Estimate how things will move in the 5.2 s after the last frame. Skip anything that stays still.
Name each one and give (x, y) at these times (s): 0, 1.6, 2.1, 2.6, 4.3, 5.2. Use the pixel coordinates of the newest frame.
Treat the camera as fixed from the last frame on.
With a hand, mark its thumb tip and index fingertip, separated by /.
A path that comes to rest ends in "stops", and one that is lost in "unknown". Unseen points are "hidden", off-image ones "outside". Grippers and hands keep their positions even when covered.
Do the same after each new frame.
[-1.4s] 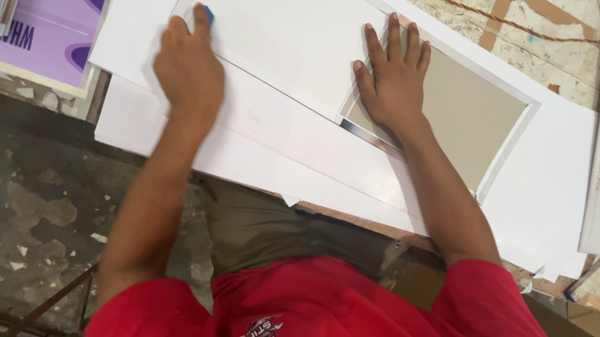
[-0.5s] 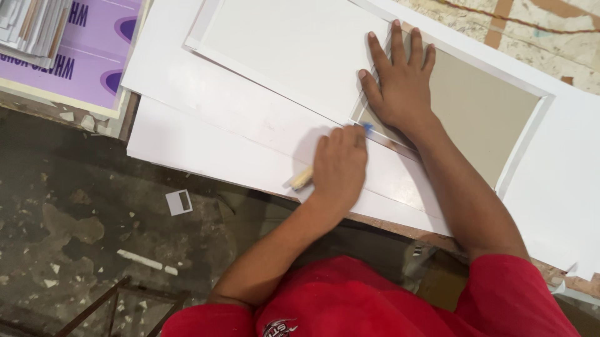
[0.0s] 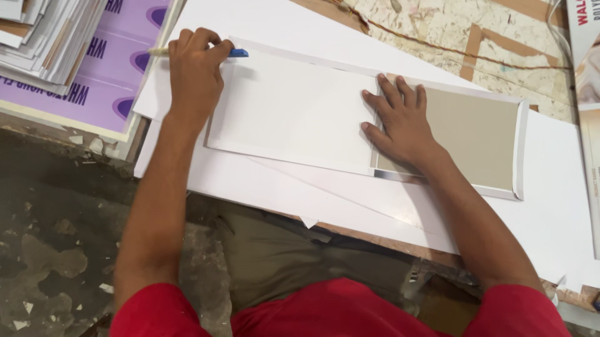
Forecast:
blue-tipped folding tool: (199, 52) hidden (216, 77) hidden (193, 202) (325, 146)
book cover with one white and one grey inner panel: (377, 124) (376, 123) (368, 131) (375, 133) hidden (362, 104)
right hand: (364, 127)/(366, 94) (290, 86)/(307, 45) (343, 81)/(351, 63) (416, 111)/(411, 100) unknown

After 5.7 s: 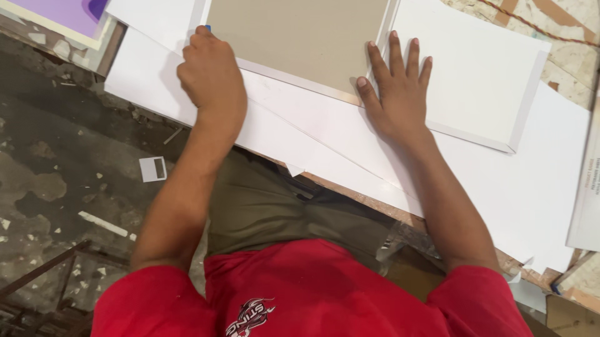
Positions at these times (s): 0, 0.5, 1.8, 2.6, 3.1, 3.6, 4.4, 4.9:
blue-tipped folding tool: (204, 42) (350, 114) outside (135, 63) outside outside outside outside
book cover with one white and one grey inner panel: (380, 49) (378, 57) (374, 72) (366, 68) (370, 60) (373, 68) (390, 69) (429, 65)
left hand: (206, 52)/(198, 41) (364, 105)/(359, 97) outside (188, 80)/(205, 73) unknown
right hand: (359, 80)/(370, 46) (373, 87)/(371, 55) (332, 39)/outside (276, 14)/outside (275, 19)/outside (274, 17)/outside (277, 10)/outside outside

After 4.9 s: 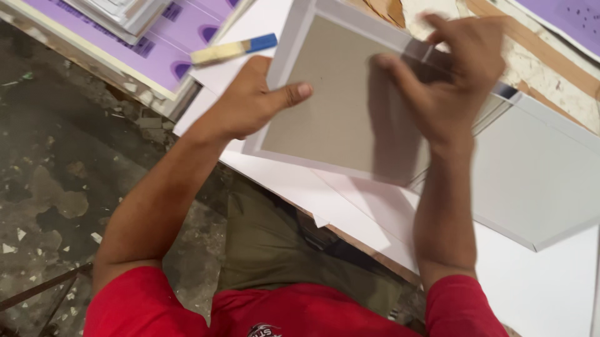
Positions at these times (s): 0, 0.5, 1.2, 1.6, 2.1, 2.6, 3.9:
blue-tipped folding tool: (234, 50) (234, 50) (234, 50) (234, 50) (276, 49) (296, 50) (300, 54)
book cover with one white and one grey inner panel: (459, 140) (288, 37) outside outside outside stops
left hand: (306, 85)/(301, 71) (95, 97)/(11, 60) outside unknown
right hand: (385, 67)/(424, 30) outside/(582, 101) (580, 132)/outside outside outside outside outside

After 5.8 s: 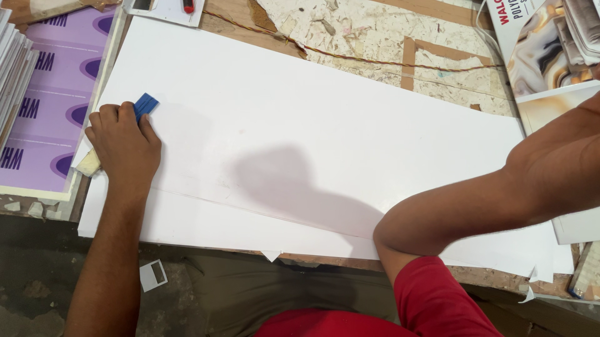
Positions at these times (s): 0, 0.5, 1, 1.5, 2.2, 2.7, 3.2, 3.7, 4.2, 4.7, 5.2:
blue-tipped folding tool: (116, 135) (119, 135) (131, 143) (235, 134) (94, 185) (113, 145) (259, 157) (122, 150) (87, 100) (92, 170) (89, 149)
Walcast book cover with two grey inner panels: hidden (361, 27) (361, 27) (342, 87) (245, 77) (246, 111) (244, 123) (259, 128) (260, 136) (249, 127) (255, 120)
left hand: (143, 119)/(130, 114) (145, 119)/(133, 115) (156, 117)/(141, 110) (270, 125)/(262, 106) (96, 164)/(71, 152) (119, 137)/(105, 133) (252, 146)/(251, 148) (129, 146)/(119, 138) (109, 99)/(124, 90) (124, 169)/(137, 161) (128, 141)/(137, 135)

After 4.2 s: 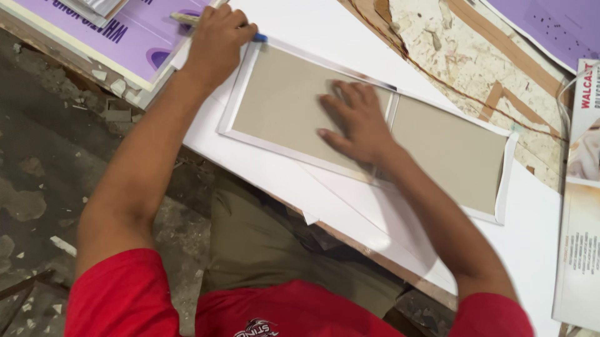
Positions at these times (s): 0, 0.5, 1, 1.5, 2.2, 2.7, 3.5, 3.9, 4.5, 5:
blue-tipped folding tool: (217, 27) (193, 92) (195, 72) (199, 30) (281, 77) (353, 105) (306, 49) (317, 59) (346, 88) (393, 145)
Walcast book cover with two grey inner panels: (382, 134) (374, 121) (379, 117) (376, 126) (373, 124) (381, 138) (357, 115) (354, 105) (363, 106) (361, 116)
left hand: (236, 35)/(252, 33) (219, 105)/(233, 102) (232, 81)/(240, 78) (240, 24)/(243, 16) (299, 57)/(298, 55) (384, 94)/(382, 93) (329, 48)/(333, 44) (339, 51)/(340, 49) (367, 81)/(370, 80) (424, 143)/(422, 140)
right hand: (323, 134)/(325, 98) (300, 123)/(304, 85) (300, 133)/(304, 87) (313, 117)/(323, 84) (345, 107)/(355, 81) (406, 110)/(400, 99) (461, 173)/(498, 158) (422, 141)/(430, 120) (418, 144)/(425, 124) (428, 156)/(429, 142)

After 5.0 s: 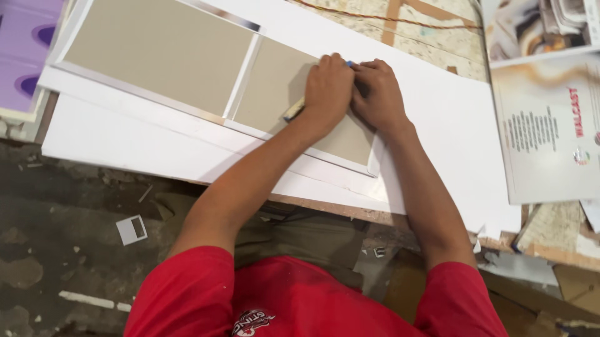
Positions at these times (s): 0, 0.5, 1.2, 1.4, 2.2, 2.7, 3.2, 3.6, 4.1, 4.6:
blue-tipped folding tool: (319, 91) (348, 83) (376, 97) (372, 95) (372, 97) (368, 94) (380, 97) (369, 98) (375, 92) (385, 84)
left hand: (346, 76)/(345, 74) (373, 69)/(371, 69) (404, 87)/(400, 83) (401, 85)/(396, 81) (398, 83)/(389, 67) (397, 78)/(388, 66) (398, 93)/(396, 88) (387, 73)/(377, 79) (380, 62)/(372, 68) (391, 86)/(395, 81)
right hand: (351, 88)/(348, 74) (394, 98)/(414, 76) (409, 87)/(415, 61) (406, 88)/(412, 70) (409, 84)/(414, 79) (411, 82)/(416, 75) (409, 86)/(411, 81) (396, 81)/(407, 77) (394, 79)/(407, 82) (385, 126)/(401, 131)

